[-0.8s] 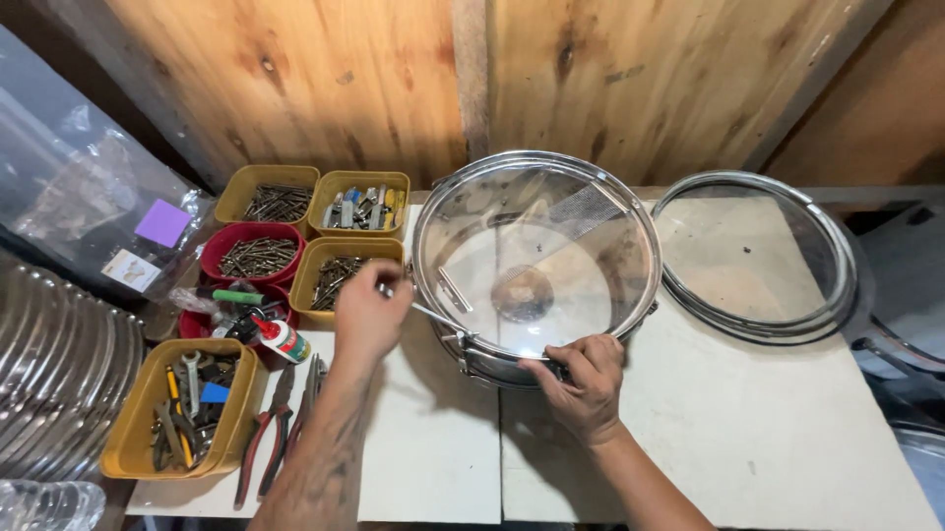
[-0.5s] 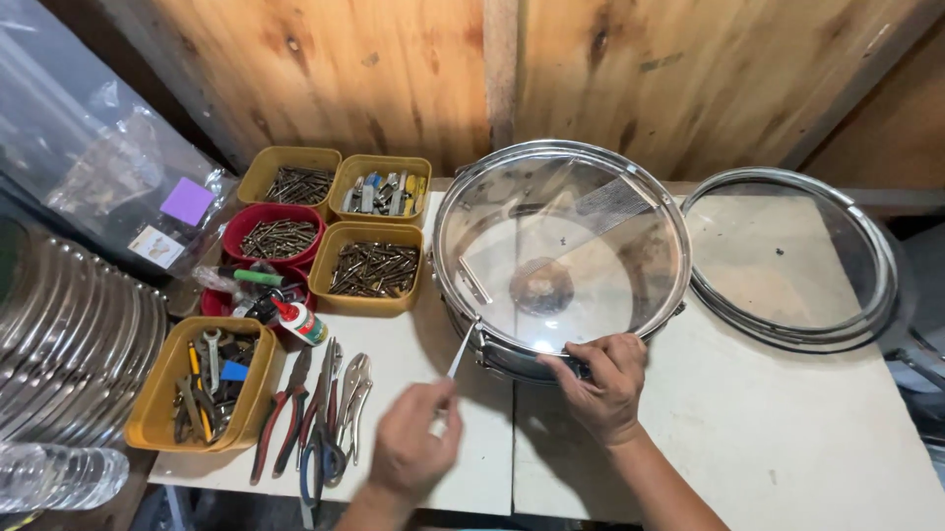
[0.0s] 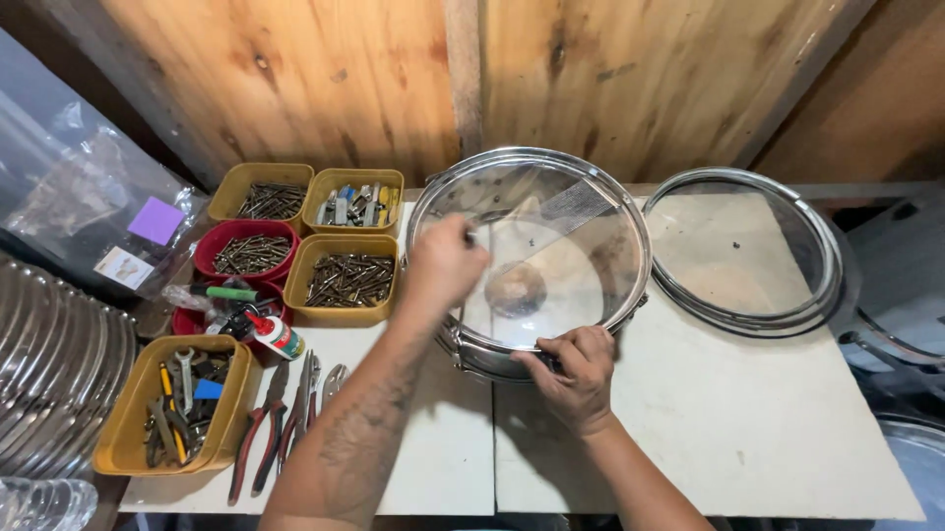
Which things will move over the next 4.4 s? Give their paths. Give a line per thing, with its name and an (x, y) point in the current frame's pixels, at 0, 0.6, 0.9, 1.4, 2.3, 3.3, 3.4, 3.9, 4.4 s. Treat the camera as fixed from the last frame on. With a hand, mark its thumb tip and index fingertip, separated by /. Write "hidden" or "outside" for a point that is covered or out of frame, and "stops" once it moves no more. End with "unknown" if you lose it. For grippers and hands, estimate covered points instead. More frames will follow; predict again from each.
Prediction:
small metal wrench: (467, 280) (423, 332) (409, 323) (416, 322) (477, 345) (412, 369) (415, 361) (454, 328) (456, 331)
left hand: (477, 256)/(469, 239) (401, 345)/(408, 333) (389, 334)/(394, 324) (405, 336)/(410, 330) (495, 357)/(472, 339) (427, 384)/(415, 360) (419, 377)/(419, 359) (441, 318)/(460, 307) (439, 333)/(438, 334)
right hand: (517, 351)/(541, 344) (477, 361)/(486, 331) (432, 345)/(441, 312) (425, 320)/(429, 304) (570, 308)/(568, 289) (481, 352)/(473, 343) (485, 351)/(471, 345) (522, 344)/(527, 322) (522, 348)/(538, 340)

